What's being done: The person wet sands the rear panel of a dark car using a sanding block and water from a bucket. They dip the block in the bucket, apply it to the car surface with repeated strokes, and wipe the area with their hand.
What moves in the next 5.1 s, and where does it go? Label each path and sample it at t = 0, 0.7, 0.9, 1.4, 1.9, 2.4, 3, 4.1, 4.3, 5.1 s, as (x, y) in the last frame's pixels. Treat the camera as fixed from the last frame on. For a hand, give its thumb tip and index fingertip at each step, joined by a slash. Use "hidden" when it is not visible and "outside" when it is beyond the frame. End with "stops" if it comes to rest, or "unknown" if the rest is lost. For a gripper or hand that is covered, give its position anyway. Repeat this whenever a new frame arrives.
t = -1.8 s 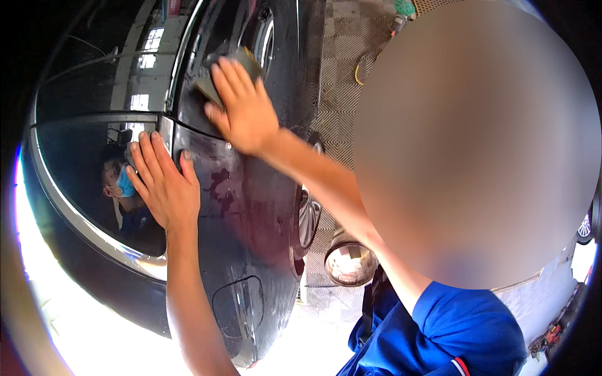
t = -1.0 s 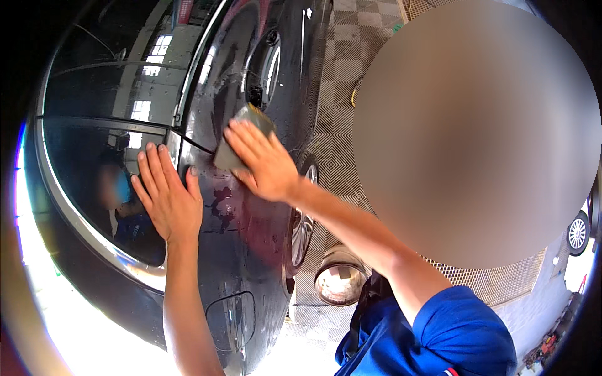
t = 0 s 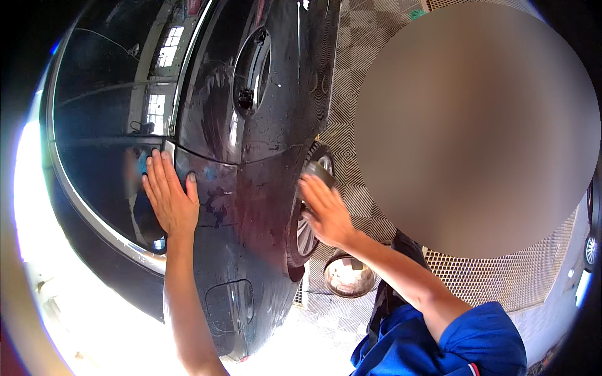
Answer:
gray-green sandpaper sanding block: (318, 178) (382, 224) (377, 240) (348, 277) (365, 262) (348, 262) (359, 254) (354, 280) (341, 234) (225, 141)
left hand: (189, 175)/(165, 152) (346, 179)/(326, 159) (368, 253)/(363, 251) (373, 288)/(379, 291) (378, 280)/(378, 273) (377, 278)/(379, 270) (386, 272)/(386, 266) (361, 290)/(361, 284) (322, 282)/(322, 275) (185, 193)/(162, 178)
right hand: (301, 215)/(302, 182) (378, 224)/(382, 223) (374, 241)/(380, 239) (349, 280)/(350, 275) (365, 265)/(364, 260) (350, 263)/(356, 257) (365, 253)/(364, 252) (356, 280)/(358, 281) (337, 239)/(338, 237) (230, 168)/(216, 136)

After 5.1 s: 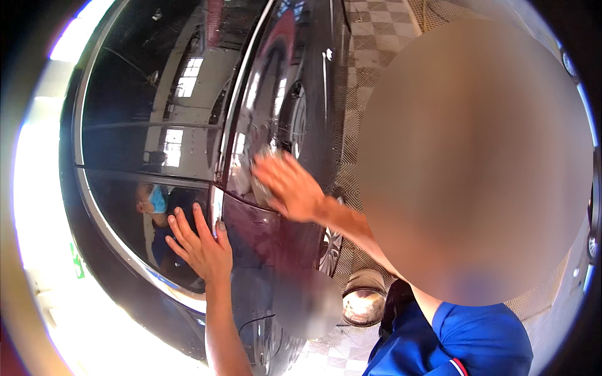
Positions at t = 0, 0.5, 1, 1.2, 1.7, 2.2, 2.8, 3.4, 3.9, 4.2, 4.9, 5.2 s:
gray-green sandpaper sanding block: (263, 173) (266, 160) (238, 156) (252, 214) (247, 157) (261, 207) (262, 156) (262, 155) (260, 161) (257, 154) (253, 180) (256, 200)
left hand: (218, 222)/(195, 203) (227, 214)/(209, 194) (212, 217)/(192, 199) (216, 234)/(198, 216) (225, 230)/(205, 214) unknown
right hand: (266, 201)/(255, 167) (258, 186)/(265, 152) (235, 176)/(237, 139) (251, 235)/(247, 201) (246, 173)/(249, 139) (258, 222)/(254, 193) (258, 179)/(256, 150) (263, 181)/(257, 154) (255, 191)/(254, 159) (253, 181)/(249, 153) (257, 215)/(246, 188) (263, 222)/(249, 199)

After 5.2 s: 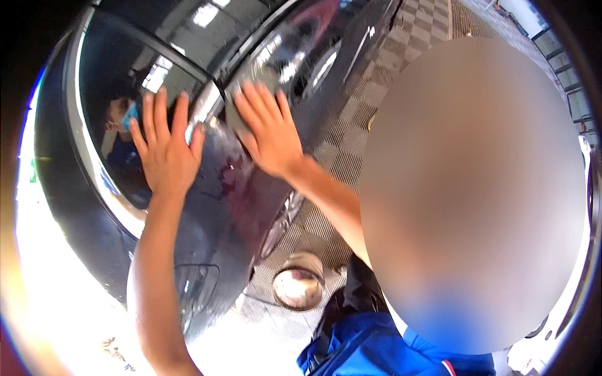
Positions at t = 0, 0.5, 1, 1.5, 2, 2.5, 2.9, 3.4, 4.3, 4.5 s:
gray-green sandpaper sanding block: (246, 102) (264, 84) (259, 111) (276, 63) (262, 124) (259, 60) (267, 113) (268, 79) (264, 108) (269, 93)
left hand: (194, 126)/(182, 94) (191, 125)/(176, 94) (180, 131)/(170, 100) (194, 135)/(181, 103) (189, 127)/(174, 95) (191, 121)/(179, 90) (193, 125)/(178, 93) stops
right hand: (241, 135)/(239, 95) (262, 118)/(256, 83) (241, 151)/(247, 115) (262, 100)/(266, 65) (250, 160)/(251, 127) (251, 102)/(251, 67) (255, 146)/(255, 112) (262, 116)/(258, 85) (258, 144)/(255, 111) (247, 127)/(256, 95)

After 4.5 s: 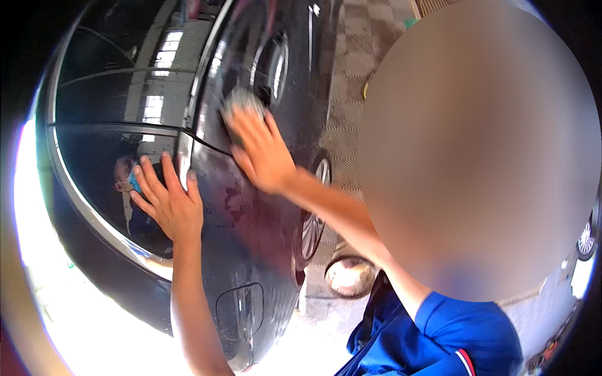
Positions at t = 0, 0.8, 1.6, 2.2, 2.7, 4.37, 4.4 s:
gray-green sandpaper sanding block: (242, 113) (235, 76) (242, 99) (254, 123) (212, 72) (230, 114) (234, 116)
left hand: (188, 172)/(164, 152) (203, 150)/(177, 132) (203, 147)/(176, 137) (205, 143)/(177, 133) (188, 151)/(161, 139) (199, 185)/(177, 168) (200, 186)/(179, 168)
right hand: (235, 151)/(231, 119) (246, 91)/(217, 68) (245, 121)/(227, 96) (262, 146)/(250, 117) (221, 103)/(212, 80) (242, 169)/(228, 141) (243, 172)/(231, 144)

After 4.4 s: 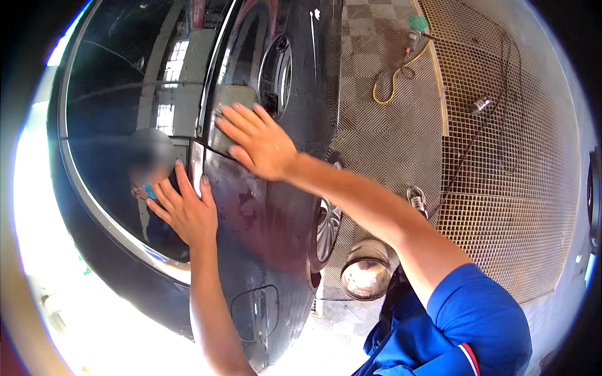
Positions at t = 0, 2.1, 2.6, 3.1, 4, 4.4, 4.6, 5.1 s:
gray-green sandpaper sanding block: (235, 111) (283, 178) (256, 142) (277, 163) (367, 266) hidden hidden hidden
left hand: (200, 182)/(178, 163) (238, 202)/(216, 187) (235, 197)/(213, 180) (229, 202)/(207, 187) (218, 198)/(203, 181) (205, 182)/(180, 168) (162, 58)/(126, 38) outside
right hand: (244, 169)/(232, 139) (283, 188)/(274, 167) (263, 170)/(251, 145) (282, 188)/(267, 171) (372, 283)/(367, 273) (482, 187)/(481, 189) (515, 151)/(515, 152) (473, 160)/(470, 159)

